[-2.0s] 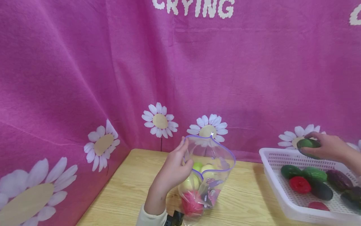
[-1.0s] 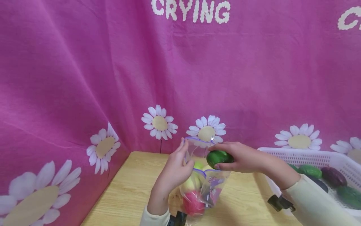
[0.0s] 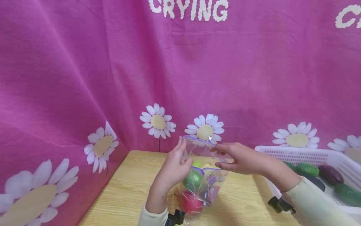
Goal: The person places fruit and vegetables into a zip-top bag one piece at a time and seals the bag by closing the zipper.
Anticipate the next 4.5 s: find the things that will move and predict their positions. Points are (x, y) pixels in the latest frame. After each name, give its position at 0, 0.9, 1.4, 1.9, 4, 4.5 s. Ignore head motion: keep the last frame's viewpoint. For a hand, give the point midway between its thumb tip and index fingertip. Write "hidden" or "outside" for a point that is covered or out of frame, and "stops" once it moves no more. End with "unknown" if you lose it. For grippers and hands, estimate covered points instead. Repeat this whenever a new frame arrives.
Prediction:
smooth dark green lime: (290, 166) (290, 166) (290, 166) hidden hidden (270, 136)
right hand: (214, 156) (224, 149) (220, 145) (239, 139) unknown

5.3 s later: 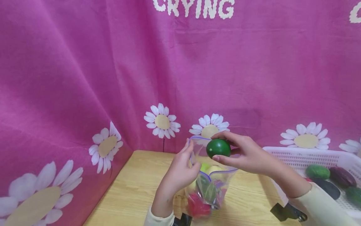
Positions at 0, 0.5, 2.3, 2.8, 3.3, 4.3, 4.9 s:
smooth dark green lime: (218, 149) (223, 159) (223, 174) stops
small red-yellow apple: (321, 201) (321, 201) (321, 201) (319, 198) (319, 196) (214, 153) (196, 177)
right hand: (213, 150) (219, 161) unknown

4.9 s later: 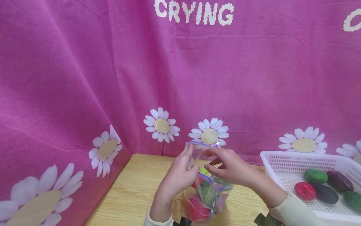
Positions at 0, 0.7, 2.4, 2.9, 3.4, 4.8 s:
shiny red pepper: (305, 191) (305, 191) hidden (297, 173) (269, 155) (202, 170)
right hand: (204, 160) (228, 157) unknown

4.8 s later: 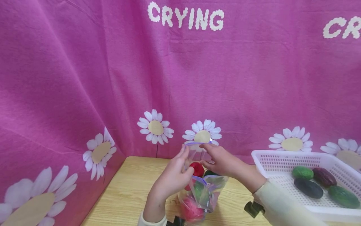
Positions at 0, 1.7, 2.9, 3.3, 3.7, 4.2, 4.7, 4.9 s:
black avocado: (309, 188) (309, 188) hidden (307, 185) (299, 167) (267, 142) (216, 150) (207, 155)

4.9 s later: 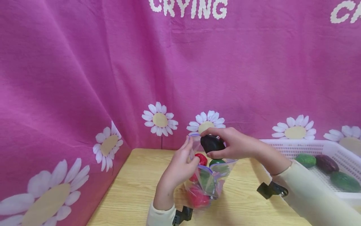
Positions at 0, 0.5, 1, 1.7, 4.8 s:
black avocado: (213, 145) (209, 152) (200, 177) stops
bumpy dark green cucumber: (345, 182) (345, 182) (345, 182) (345, 182) (327, 167)
right hand: (207, 145) (204, 151) (210, 156) (214, 152) (314, 164)

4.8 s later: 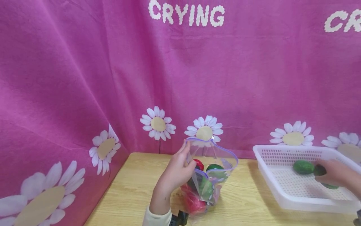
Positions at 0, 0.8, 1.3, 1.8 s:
bumpy dark green cucumber: (324, 174) (276, 156) (244, 149) (214, 152)
right hand: (312, 171) (265, 154) (234, 146) (207, 150)

